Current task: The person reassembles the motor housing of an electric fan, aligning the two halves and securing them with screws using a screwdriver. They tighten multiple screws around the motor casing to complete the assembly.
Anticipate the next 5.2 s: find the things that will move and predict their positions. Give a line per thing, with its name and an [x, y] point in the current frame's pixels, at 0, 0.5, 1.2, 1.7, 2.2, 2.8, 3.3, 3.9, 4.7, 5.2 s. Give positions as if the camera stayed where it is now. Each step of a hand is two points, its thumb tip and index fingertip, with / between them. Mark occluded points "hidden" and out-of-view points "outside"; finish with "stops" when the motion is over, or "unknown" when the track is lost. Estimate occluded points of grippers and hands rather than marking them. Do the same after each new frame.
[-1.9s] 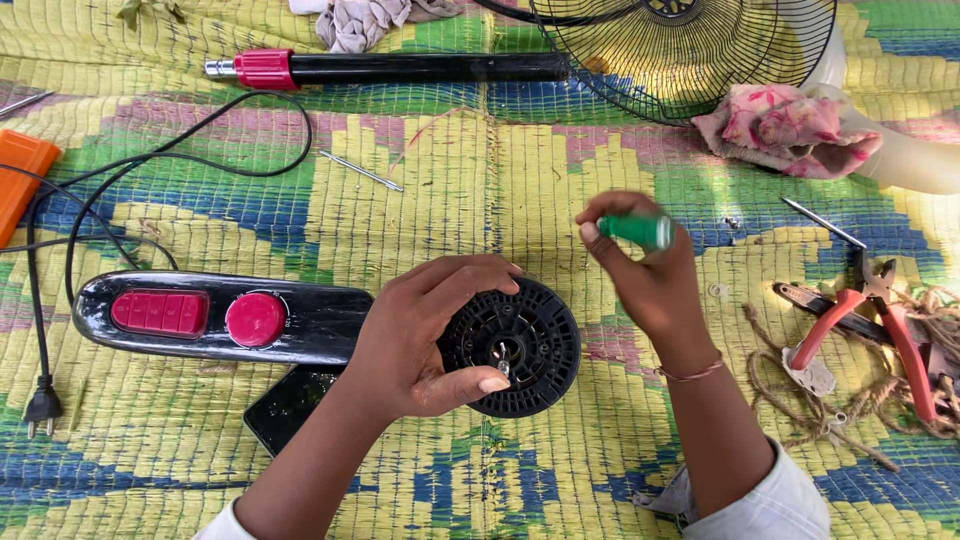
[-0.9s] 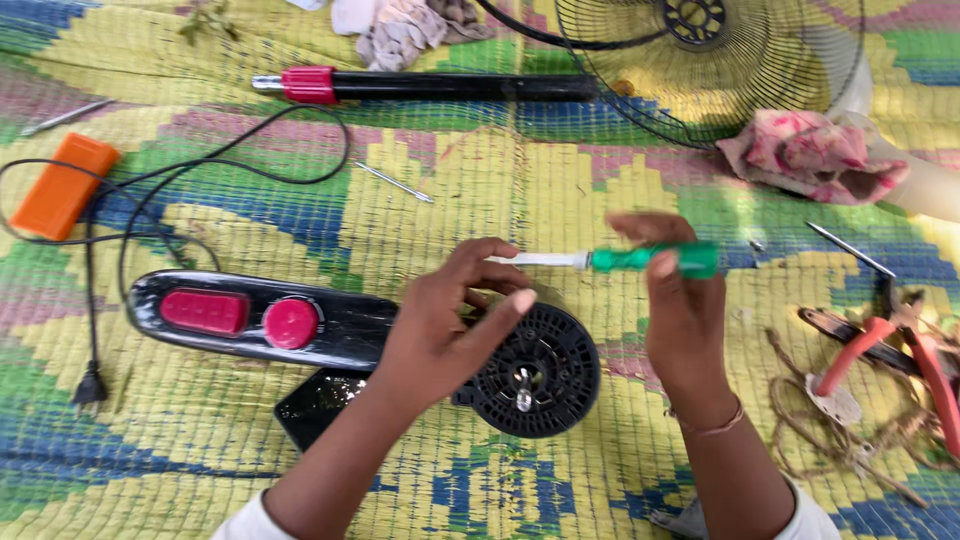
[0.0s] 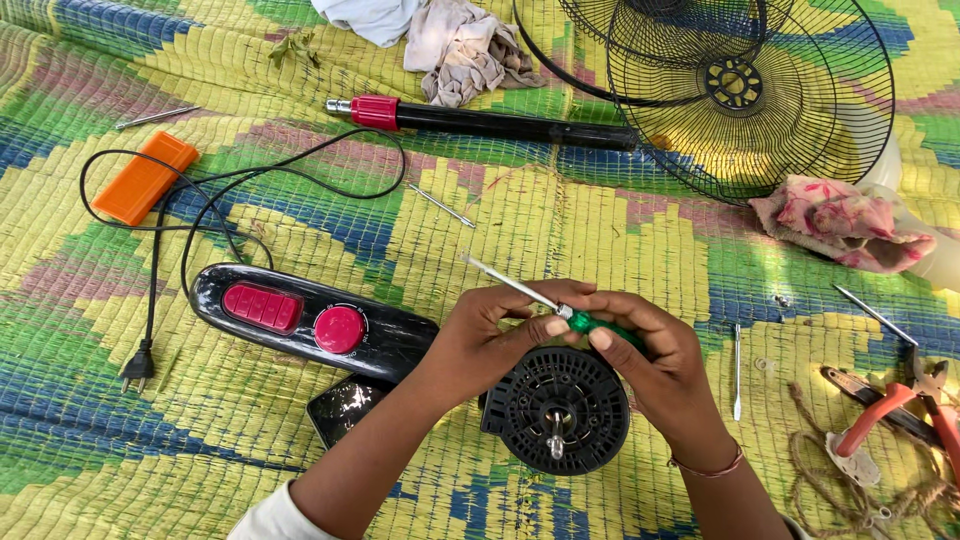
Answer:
green-handled screwdriver: [567, 314] [557, 313] [605, 294] [524, 262] stops
black fan motor housing with control body: [555, 409] [555, 409] [555, 409] [562, 376] [563, 310] [556, 360] [547, 349] [543, 331] [529, 338] [529, 338]
long thin metal bolt: [439, 204] [439, 204] [439, 204] [439, 204] [439, 204] [439, 204] [442, 213] [455, 204] [459, 211] [467, 226]
left hand: [558, 325]/[578, 301] [557, 318]/[567, 303] [572, 341]/[567, 321] [577, 394]/[585, 357] [543, 303]/[549, 276] [494, 258]/[490, 247] [423, 225]/[438, 202] [448, 213]/[447, 201] [462, 222]/[453, 210] [471, 237]/[464, 217]
right hand: [599, 333]/[585, 299] [587, 346]/[586, 305] [626, 334]/[636, 283] [631, 341]/[637, 282] [640, 321]/[650, 279] [565, 439]/[561, 281] [558, 425]/[567, 284] [555, 415]/[572, 278] [760, 321]/[787, 327] [784, 309]/[796, 312]

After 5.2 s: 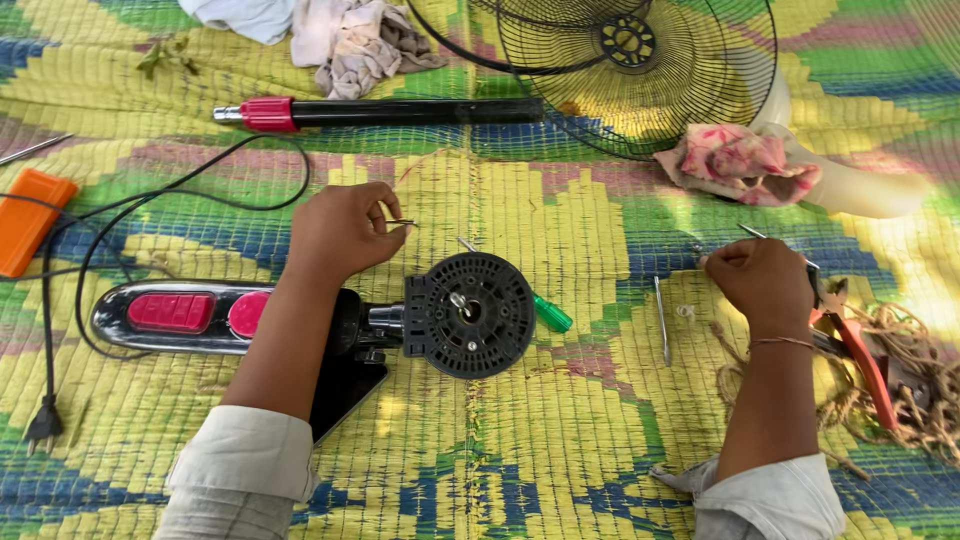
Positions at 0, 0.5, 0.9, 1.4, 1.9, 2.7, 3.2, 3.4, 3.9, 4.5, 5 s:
green-handled screwdriver: [543, 309] [543, 309] [543, 309] [543, 309] [543, 309] [543, 309] [543, 309] [543, 309] [543, 309] [557, 303] [712, 244]
black fan motor housing with control body: [470, 315] [470, 315] [470, 315] [470, 315] [470, 315] [456, 323] [458, 324] [462, 333] stops
long thin metal bolt: [396, 222] [412, 230] [403, 225] [414, 225] [421, 227] [411, 233] [384, 232] stops
small silver screw: [702, 261] [520, 282] [453, 298] [454, 292] [463, 295] stops
left hand: [402, 232]/[392, 213] [407, 220]/[396, 196] [410, 222]/[399, 208] [407, 217]/[398, 212] [408, 217]/[401, 214] [399, 203]/[399, 202] [467, 396]/[425, 254] [463, 413]/[435, 262] [467, 406]/[429, 271] [478, 406]/[435, 270] [501, 355]/[431, 250]
right hand: [706, 260]/[717, 261] [529, 284]/[524, 278] [464, 313]/[449, 296] [474, 297]/[445, 292] [492, 284]/[465, 276] [441, 398]/[445, 266] [460, 408]/[497, 246] [464, 409]/[500, 255] [463, 415]/[498, 251] [557, 319]/[553, 291] [848, 229]/[674, 216]

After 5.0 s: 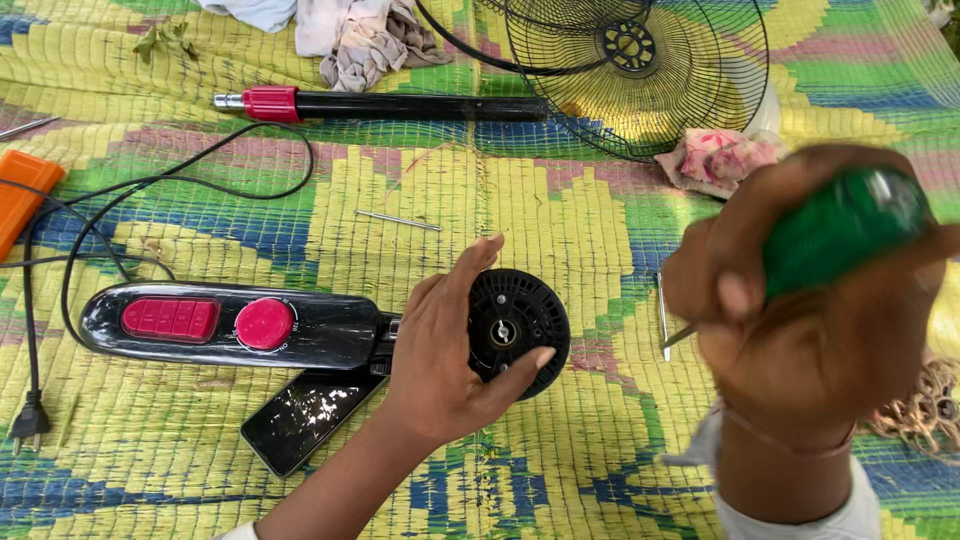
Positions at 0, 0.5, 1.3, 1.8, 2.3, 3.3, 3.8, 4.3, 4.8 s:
green-handled screwdriver: [802, 255] [609, 260] [538, 254] [459, 262] [491, 240] [522, 138] [523, 186] [540, 158] [522, 144]
black fan motor housing with control body: [506, 333] [504, 348] [499, 351] [508, 338] [507, 329] [509, 318] [504, 320] [504, 317] [506, 311]
left hand: [543, 355]/[481, 246] [526, 353]/[473, 259] [524, 350]/[501, 299] [477, 306]/[494, 282] [493, 280]/[491, 267] [563, 114]/[554, 70] [539, 54]/[530, 137] [563, 49]/[587, 69] [565, 46]/[533, 127]
right hand: outside/[755, 223] [781, 239]/[567, 281] [618, 226]/[489, 262] [482, 294]/[484, 228] [505, 275]/[476, 246] [517, 208]/[512, 215] [521, 212]/[482, 251] [521, 210]/[510, 237] [524, 217]/[490, 231]

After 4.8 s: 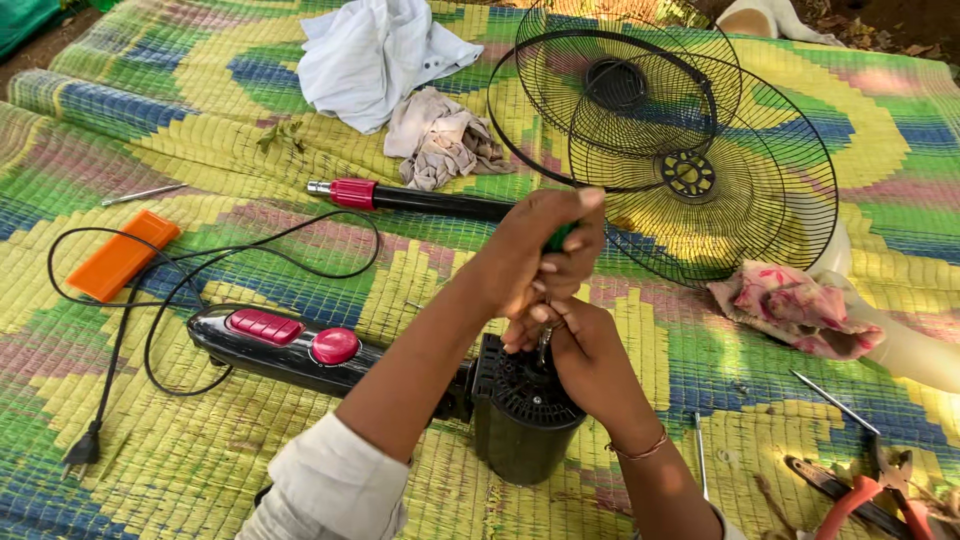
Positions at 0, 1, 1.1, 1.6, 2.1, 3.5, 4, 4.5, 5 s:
green-handled screwdriver: [557, 252] [580, 251] [594, 220] [551, 258] [561, 193] [578, 214] [576, 213] [603, 234] [599, 264]
left hand: [589, 184]/[562, 241] [598, 157]/[620, 180] [596, 152]/[622, 159] [577, 148]/[589, 170] [586, 137]/[597, 176] [582, 173]/[611, 164] [590, 205]/[583, 181] [621, 247]/[621, 246] [596, 247]/[620, 246]
right hand: [553, 315]/[521, 324] [551, 297]/[534, 309] [548, 299]/[534, 309] [551, 305]/[526, 300] [554, 308]/[540, 310] [566, 305]/[567, 322] [561, 312]/[554, 318] [563, 329]/[560, 332] [574, 333]/[563, 308]

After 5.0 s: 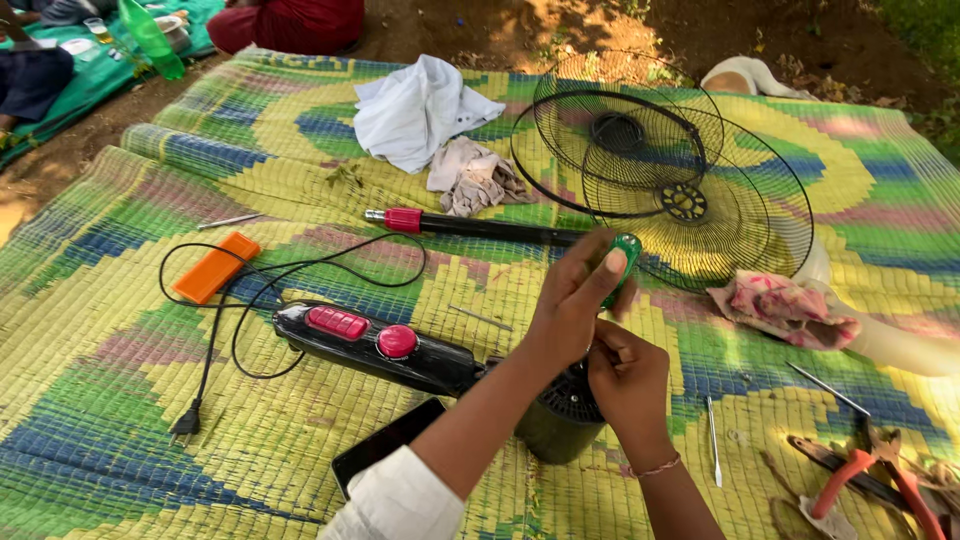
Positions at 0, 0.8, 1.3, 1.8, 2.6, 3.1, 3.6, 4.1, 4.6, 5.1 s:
green-handled screwdriver: [615, 278] [616, 278] [595, 287] [623, 258] [627, 266] [651, 291] [620, 264] [622, 297] [613, 296] [613, 294]
black fan motor housing with control body: [562, 408] [563, 410] [564, 410] [565, 409] [545, 375] [569, 407] [568, 415] stops
left hand: [614, 255]/[632, 258] [655, 228]/[637, 272] [606, 206]/[626, 193] [618, 204]/[651, 210] [657, 237]/[655, 265] [681, 243]/[653, 294] [604, 207]/[633, 237] [640, 241]/[673, 251] [601, 236]/[642, 260] [639, 234]/[631, 294]
right hand: [595, 342]/[585, 322] [580, 350]/[582, 334] [586, 350]/[578, 335] [579, 341]/[576, 350] [567, 355]/[567, 338] [585, 341]/[575, 338] [589, 349]/[581, 357] [590, 354]/[576, 345] [594, 358]/[585, 346] [589, 363]/[571, 357]

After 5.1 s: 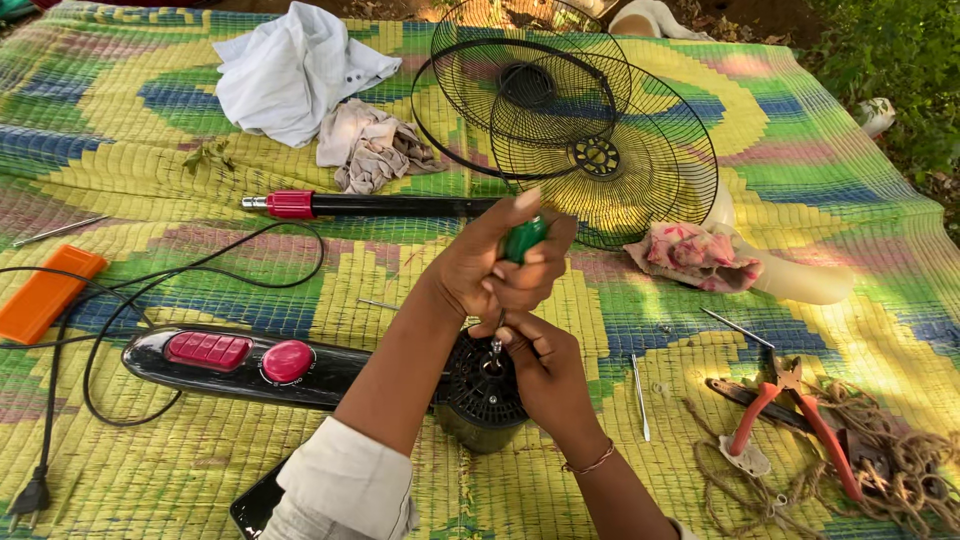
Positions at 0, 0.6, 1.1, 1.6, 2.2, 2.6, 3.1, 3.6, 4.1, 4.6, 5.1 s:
green-handled screwdriver: [514, 255] [555, 252] [546, 249] [514, 237] [519, 241] [531, 224] [536, 247] [534, 254] [517, 258] [535, 269] [535, 257]
black fan motor housing with control body: [483, 390] [500, 397] [501, 387] [503, 385] [506, 383] [505, 389] [502, 384] [508, 386] [502, 376] [498, 386] [496, 392]
left hand: [529, 187]/[528, 255] [551, 201]/[578, 211] [572, 167]/[585, 203] [505, 170]/[546, 200] [515, 173]/[524, 191] [541, 187]/[536, 188] [525, 187]/[569, 223] [539, 189]/[551, 188] [522, 177]/[528, 213] [554, 182]/[573, 213] [557, 189]/[549, 245]
right hand: [502, 329]/[483, 325] [508, 327]/[497, 339] [515, 330]/[501, 331] [509, 327]/[502, 316] [514, 323]/[507, 317] [516, 319]/[504, 314] [515, 324]/[513, 320] [517, 318]/[517, 322] [518, 320]/[516, 320] [507, 334]/[499, 323] [515, 340]/[500, 333]

